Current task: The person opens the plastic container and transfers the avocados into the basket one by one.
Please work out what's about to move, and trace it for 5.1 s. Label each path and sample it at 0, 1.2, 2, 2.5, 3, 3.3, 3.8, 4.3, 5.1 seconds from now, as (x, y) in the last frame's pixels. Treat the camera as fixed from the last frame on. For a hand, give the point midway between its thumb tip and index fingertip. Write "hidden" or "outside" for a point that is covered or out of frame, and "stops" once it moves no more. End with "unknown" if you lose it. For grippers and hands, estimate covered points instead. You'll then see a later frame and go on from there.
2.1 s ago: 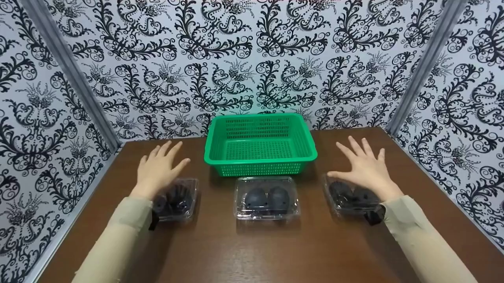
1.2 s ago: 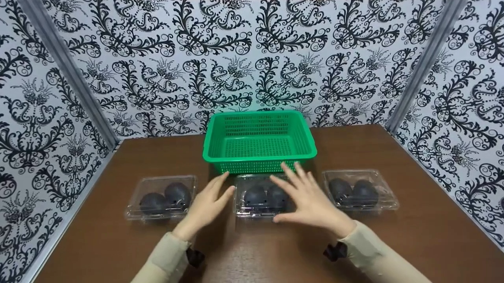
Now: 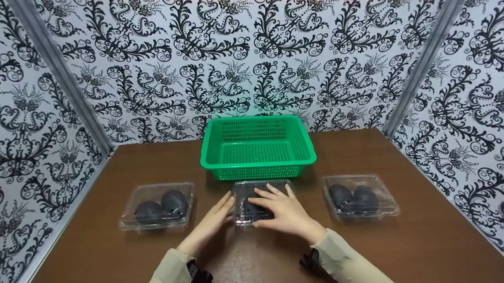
left hand: (233, 197) (234, 198) (241, 210) stops
right hand: (252, 214) (252, 215) (253, 213) (253, 211) (253, 208) (253, 211) (260, 215) (267, 215) (273, 208)

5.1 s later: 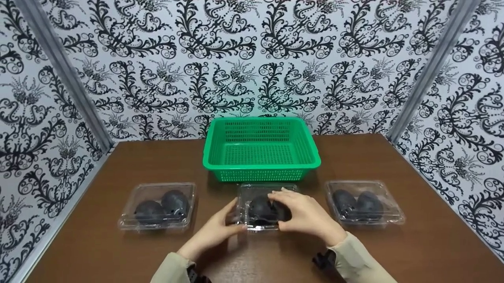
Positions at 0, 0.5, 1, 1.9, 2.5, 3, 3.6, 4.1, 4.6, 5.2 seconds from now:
clear plastic clamshell container: (269, 206) (269, 207) (268, 207) (268, 208) (270, 210) (270, 213) (265, 216) stops
left hand: (243, 213) (241, 213) (241, 214) (238, 217) (233, 218) (231, 213) (229, 203) (226, 192) stops
right hand: (275, 212) (275, 213) (276, 210) (277, 184) (284, 174) (292, 174) (304, 182) (313, 195) (318, 204) (312, 210)

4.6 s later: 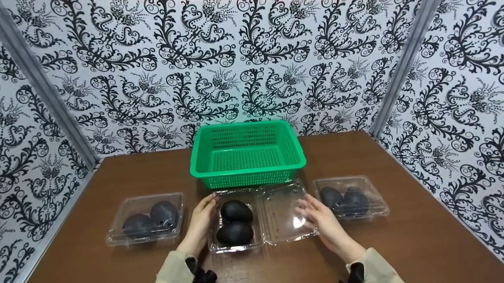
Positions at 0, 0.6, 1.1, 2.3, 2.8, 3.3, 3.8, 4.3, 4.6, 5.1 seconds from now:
dark avocado: (236, 211) (236, 211) (236, 211) (236, 211) (236, 211) (236, 211) (230, 215) (227, 214) stops
left hand: (217, 200) (215, 200) (215, 208) stops
right hand: (306, 203) (301, 209) (299, 211) (277, 211) (246, 206) (236, 209) (231, 212) (225, 213) stops

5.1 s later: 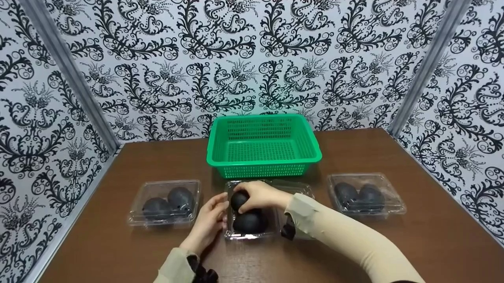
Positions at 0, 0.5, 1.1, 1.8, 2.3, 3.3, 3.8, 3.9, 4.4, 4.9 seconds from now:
dark avocado: (245, 200) (245, 202) (246, 200) (247, 198) (249, 198) (252, 194) (255, 190) (256, 189) (267, 172) (279, 152)
right hand: (238, 203) (239, 205) (239, 204) (241, 201) (242, 200) (245, 196) (247, 192) (248, 191) (259, 174) (272, 153)

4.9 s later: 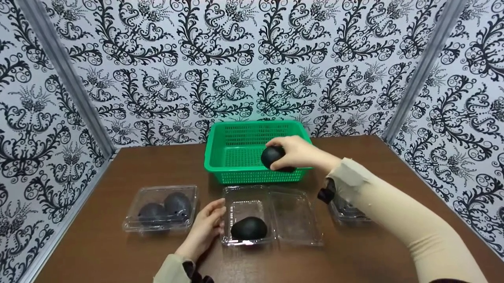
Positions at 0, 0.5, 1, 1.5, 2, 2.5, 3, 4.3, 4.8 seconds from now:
dark avocado: (277, 158) (281, 147) (289, 144) (286, 146) (287, 149) (286, 152) (287, 153) (286, 156) (285, 160)
right hand: (269, 159) (275, 147) (281, 143) (281, 145) (282, 147) (281, 151) (282, 153) (283, 157) (285, 162)

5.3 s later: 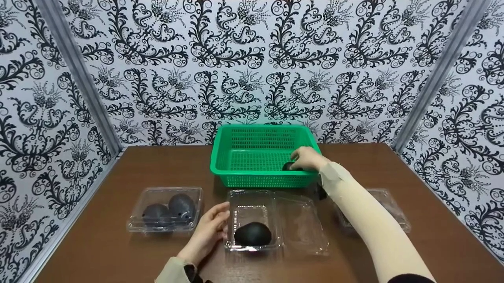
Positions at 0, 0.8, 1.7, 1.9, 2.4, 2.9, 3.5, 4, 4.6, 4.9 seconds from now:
right hand: (292, 165) (283, 167) (253, 210) (251, 217) (246, 228) (245, 235) stops

